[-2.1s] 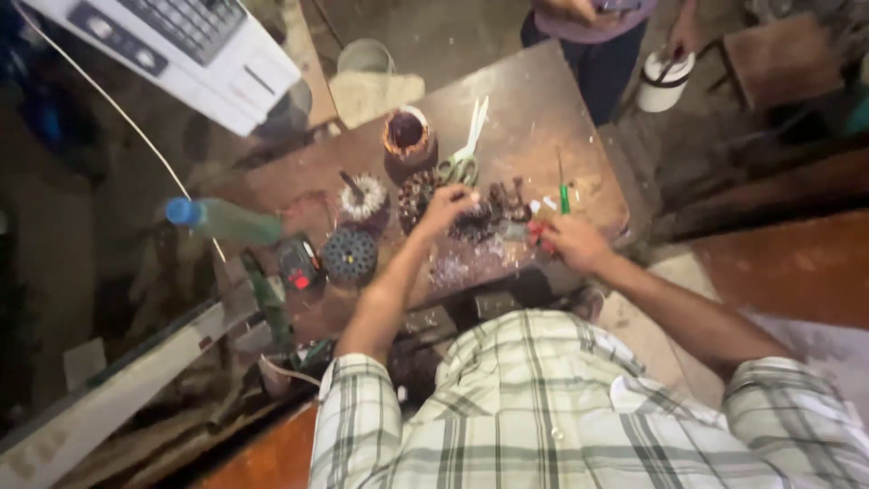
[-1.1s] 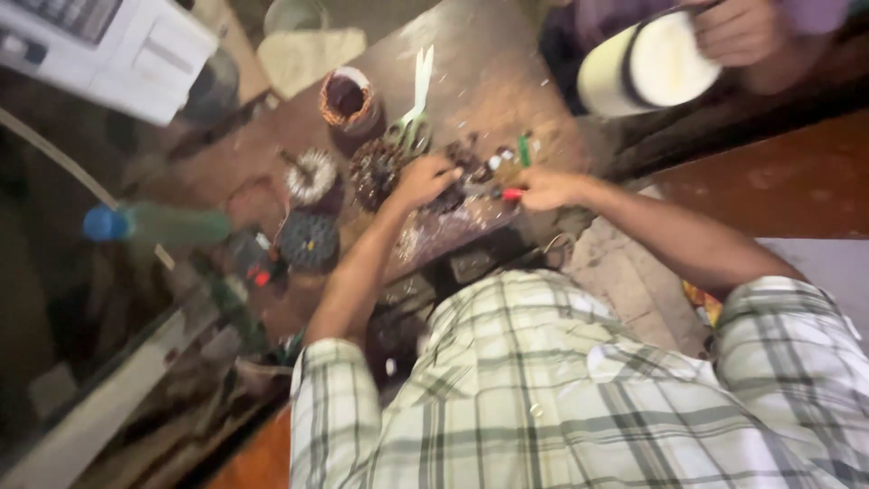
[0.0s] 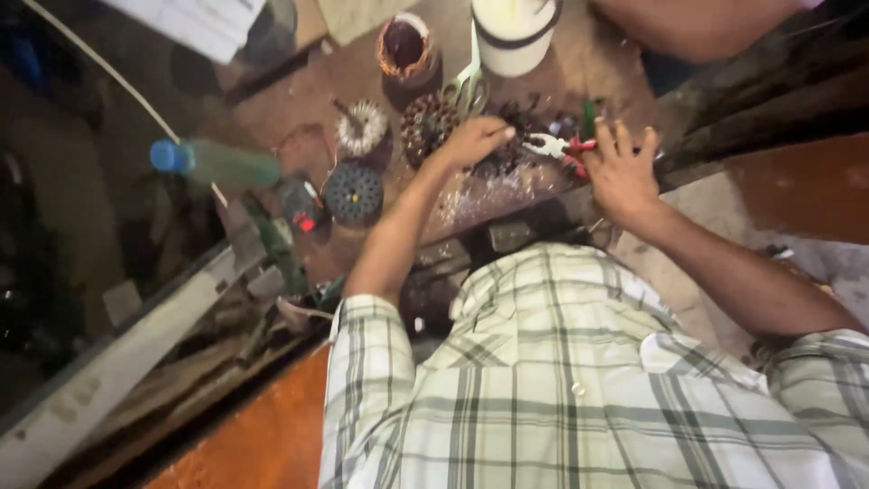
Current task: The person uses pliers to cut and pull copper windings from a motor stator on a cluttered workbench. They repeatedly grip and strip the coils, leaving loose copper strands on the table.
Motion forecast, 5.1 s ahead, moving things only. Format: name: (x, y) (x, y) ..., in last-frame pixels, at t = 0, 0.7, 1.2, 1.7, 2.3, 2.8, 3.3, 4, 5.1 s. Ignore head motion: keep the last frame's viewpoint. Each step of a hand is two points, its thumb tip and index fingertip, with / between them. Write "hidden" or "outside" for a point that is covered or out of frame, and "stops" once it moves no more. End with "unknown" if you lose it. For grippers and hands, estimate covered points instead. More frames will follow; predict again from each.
red-handled pliers: (570, 151) (553, 161) (560, 161) (562, 155) (546, 156) (557, 146) (602, 130) (557, 153) (568, 171)
left hand: (508, 137)/(497, 144) (511, 126)/(506, 123) (492, 122)/(493, 119) (508, 128)/(503, 134) (504, 122)/(502, 120) (508, 124)/(508, 123) (512, 127)/(512, 124) (514, 131)/(510, 132) (501, 125)/(502, 123)
right hand: (593, 182)/(586, 155) (573, 188)/(553, 183) (566, 179)/(555, 162) (591, 185)/(579, 160) (560, 185)/(547, 176) (575, 172)/(573, 158) (604, 151)/(608, 131) (586, 177)/(582, 158) (581, 183)/(577, 170)

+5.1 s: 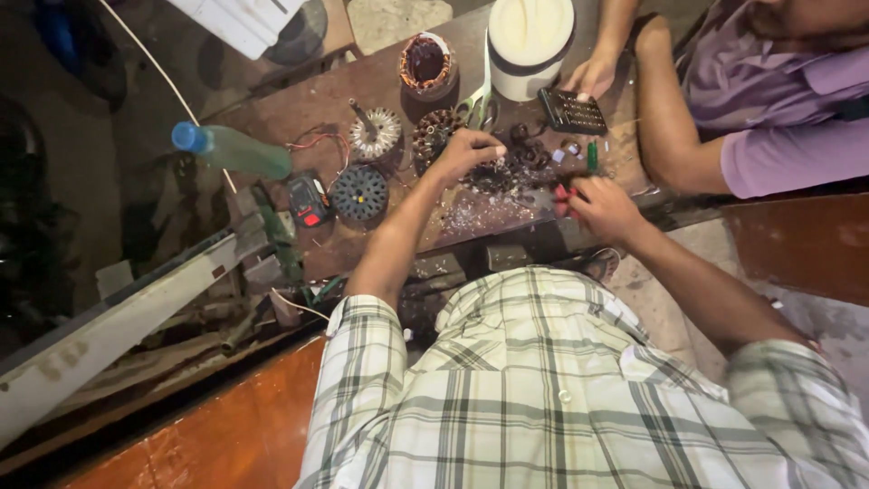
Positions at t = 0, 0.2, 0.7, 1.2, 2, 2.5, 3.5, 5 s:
red-handled pliers: (561, 200) (574, 193) (561, 182) (550, 202) (570, 190) (537, 186) (524, 214) (524, 212)
left hand: (501, 151)/(502, 149) (504, 153)/(507, 148) (508, 158)/(507, 158) (511, 161)/(512, 160) (497, 153)/(501, 146) (516, 156)/(522, 147) (520, 158)/(506, 154) (487, 145)/(475, 171)
right hand: (572, 212)/(569, 199) (590, 219)/(586, 202) (587, 207)/(575, 185) (566, 227)/(554, 218) (566, 218)/(563, 198) (545, 195)/(515, 179) (546, 248)/(506, 221) (530, 248)/(532, 244)

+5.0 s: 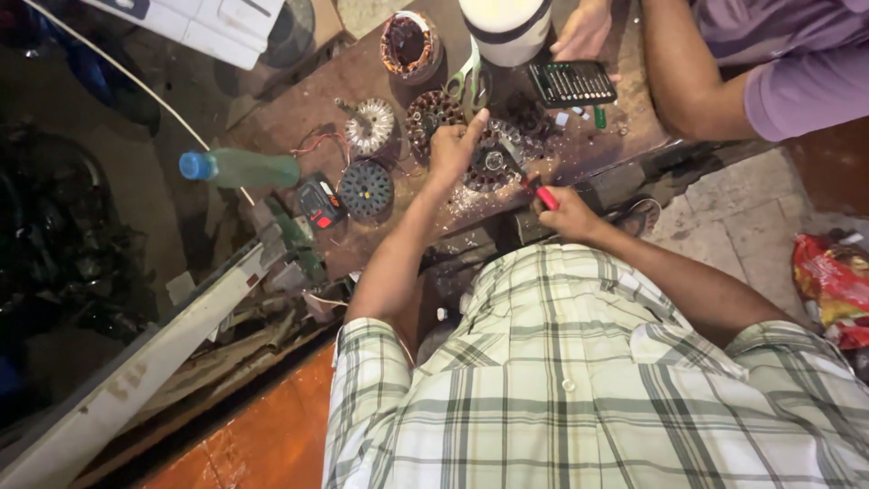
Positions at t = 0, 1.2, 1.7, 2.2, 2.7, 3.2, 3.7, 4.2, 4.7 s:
red-handled pliers: (532, 183) (532, 180) (529, 188) (542, 169) (524, 186) (519, 187) (531, 178) stops
dark motor stator with metal hub: (490, 160) (486, 164) (485, 156) (479, 164) (477, 164) (467, 165) stops
left hand: (482, 120)/(474, 148) (462, 134)/(456, 169) (471, 134)/(460, 158) (450, 132)/(451, 169) (444, 135)/(450, 165) (434, 140)/(455, 158) (440, 142)/(448, 172) (437, 146)/(456, 168) (437, 153)/(448, 178)
right hand: (543, 220)/(544, 215) (545, 220)/(515, 192) (545, 229)/(529, 220) (543, 206)/(537, 186) (553, 216)/(517, 204) (535, 217)/(531, 200) (542, 219)/(539, 185) (548, 218)/(539, 193) (541, 223)/(541, 198)

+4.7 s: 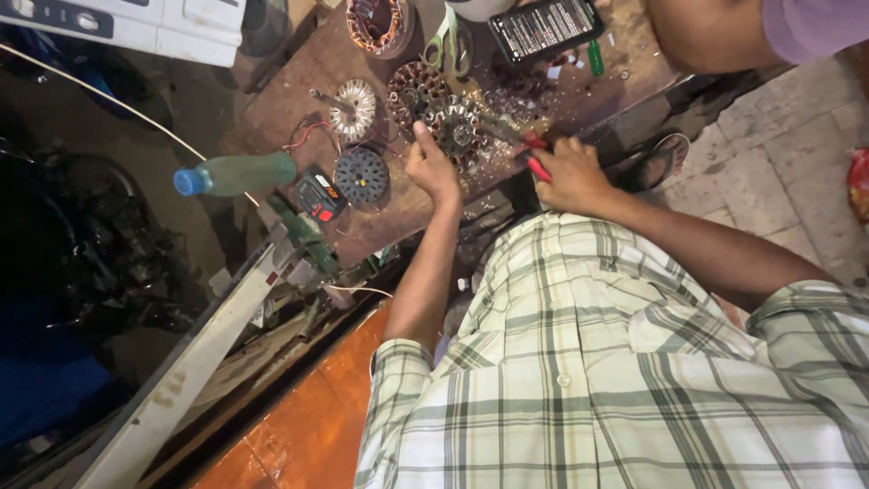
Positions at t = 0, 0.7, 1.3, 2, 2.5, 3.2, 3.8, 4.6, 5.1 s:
red-handled pliers: (525, 144) (525, 146) (525, 173) (445, 284) (527, 141) (525, 150) (526, 124) (521, 139) (516, 124)
dark motor stator with metal hub: (458, 133) (452, 141) (459, 151) (468, 151) (458, 148) (458, 141) (444, 148) stops
left hand: (421, 125)/(437, 149) (407, 140)/(433, 142) (438, 146)/(427, 144) (445, 143)/(442, 146) (438, 134)/(436, 144) (432, 122)/(439, 141) (416, 142)/(423, 150) (420, 147)/(418, 147) (422, 139)/(424, 143)
right hand: (542, 185)/(539, 157) (543, 181)/(527, 164) (554, 211)/(540, 194) (477, 350)/(476, 299) (551, 182)/(533, 146) (552, 182)/(542, 161) (535, 169)/(516, 146) (529, 170)/(527, 161) (537, 156)/(529, 132)

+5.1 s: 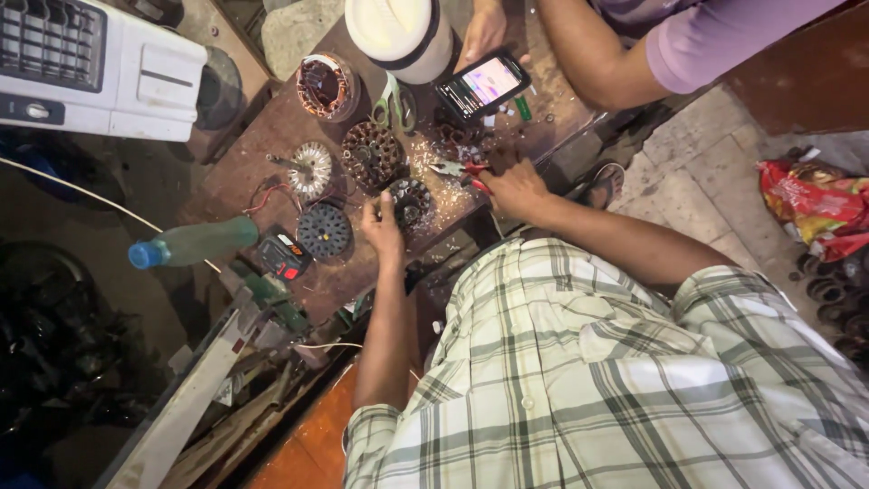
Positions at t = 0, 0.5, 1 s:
right hand: (495, 197)/(485, 177) (463, 307)/(416, 277) (432, 464)/(408, 418)

